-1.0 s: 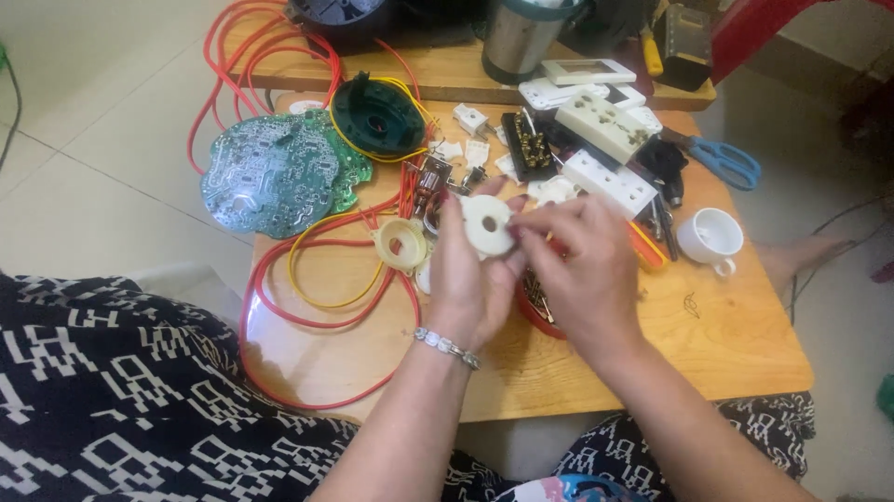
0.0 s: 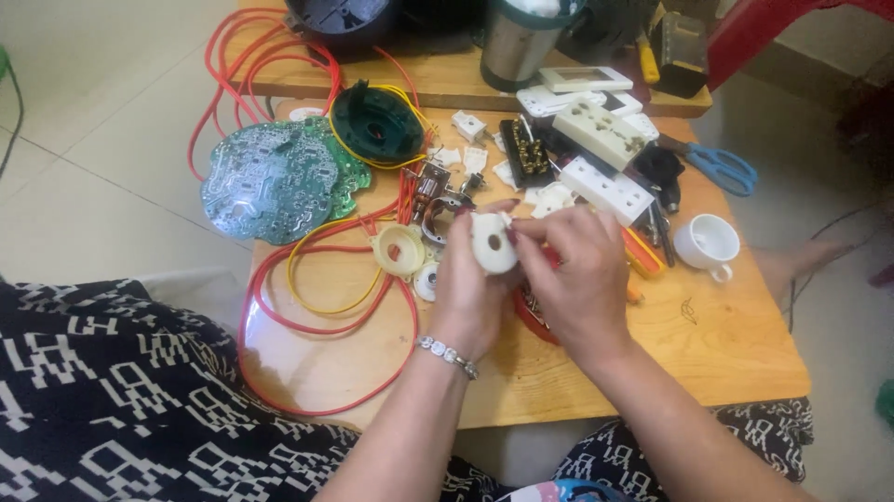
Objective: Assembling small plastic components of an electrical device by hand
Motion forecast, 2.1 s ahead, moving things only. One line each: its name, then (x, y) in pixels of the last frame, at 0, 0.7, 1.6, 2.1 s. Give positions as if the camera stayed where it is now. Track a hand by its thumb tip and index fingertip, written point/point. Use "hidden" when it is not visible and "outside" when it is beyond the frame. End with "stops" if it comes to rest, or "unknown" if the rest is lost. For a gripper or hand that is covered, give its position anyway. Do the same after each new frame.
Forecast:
left hand: (465, 211)/(514, 200) (453, 215)/(498, 202) (474, 222)/(520, 218) (457, 214)/(504, 204)
right hand: (518, 235)/(513, 228) (514, 252)/(507, 250) (499, 259)/(491, 257) (500, 259)/(492, 254)

